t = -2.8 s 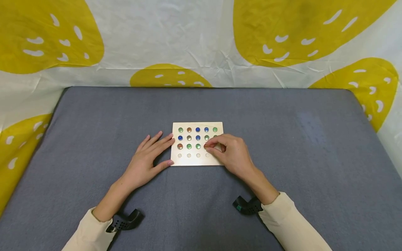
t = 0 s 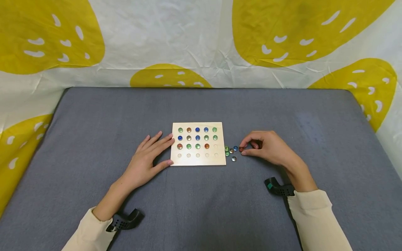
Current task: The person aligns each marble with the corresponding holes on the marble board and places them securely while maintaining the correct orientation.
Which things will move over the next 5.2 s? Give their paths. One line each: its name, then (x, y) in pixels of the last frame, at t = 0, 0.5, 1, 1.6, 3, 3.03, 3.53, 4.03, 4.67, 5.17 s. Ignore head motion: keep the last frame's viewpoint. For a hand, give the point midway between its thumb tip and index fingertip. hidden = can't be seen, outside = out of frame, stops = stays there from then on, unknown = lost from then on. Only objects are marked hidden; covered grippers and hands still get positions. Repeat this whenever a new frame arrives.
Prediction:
reddish-brown glass marble: (241, 149) (241, 149) (241, 150) (241, 149) (233, 140) (233, 140) (222, 142) (217, 146) stops
right hand: (246, 152) (245, 152) (245, 152) (246, 150) (237, 142) (237, 142) (225, 145) (220, 148) stops

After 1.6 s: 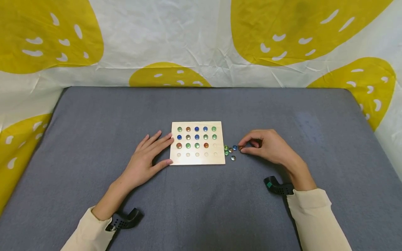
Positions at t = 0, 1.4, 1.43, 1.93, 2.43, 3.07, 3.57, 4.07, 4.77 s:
reddish-brown glass marble: (240, 148) (232, 139) (232, 139) (221, 141) (216, 145) stops
right hand: (245, 150) (237, 142) (236, 141) (224, 144) (219, 147) (219, 147) (218, 147) (222, 144) (233, 142)

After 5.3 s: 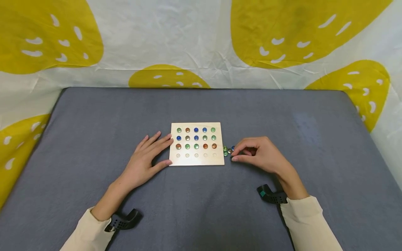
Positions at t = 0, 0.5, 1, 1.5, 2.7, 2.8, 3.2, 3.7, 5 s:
pale amber glass marble: (232, 158) (232, 161) (232, 164) (232, 164) (216, 158) (213, 158) (199, 158) (190, 157) (177, 157)
right hand: (238, 159) (237, 162) (235, 166) (235, 168) (219, 161) (216, 160) (203, 160) (192, 159) (178, 158)

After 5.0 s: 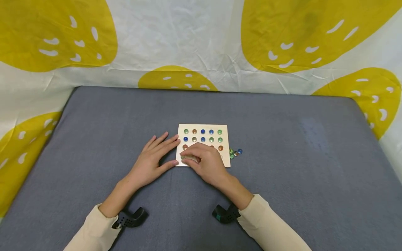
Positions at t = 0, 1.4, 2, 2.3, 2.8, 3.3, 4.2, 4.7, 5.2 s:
right hand: (184, 158) (186, 160) (187, 160) (187, 160) (193, 151) (226, 142) (247, 153) stops

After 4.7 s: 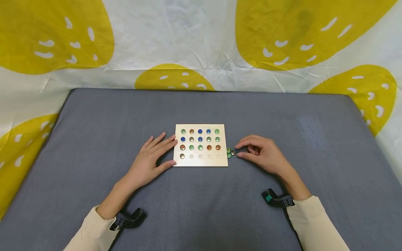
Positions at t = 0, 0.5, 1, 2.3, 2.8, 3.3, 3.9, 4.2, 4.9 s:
blue glass marble: (237, 151) (237, 151) (237, 151) (239, 146) (238, 145) (235, 146) (228, 146) (221, 146) (202, 151)
right hand: (243, 152) (242, 153) (242, 152) (244, 147) (242, 146) (240, 148) (231, 148) (225, 148) (205, 153)

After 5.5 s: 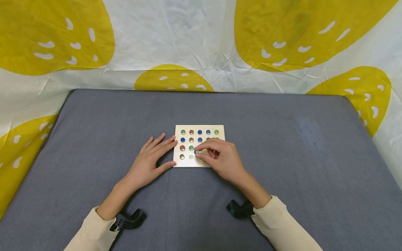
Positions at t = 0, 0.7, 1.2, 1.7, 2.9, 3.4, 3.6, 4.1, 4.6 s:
blue glass marble: (197, 152) (192, 158) stops
right hand: (199, 154) (194, 160) (194, 160) (195, 160) (195, 159) (209, 154) (219, 152) (239, 151) (238, 155)

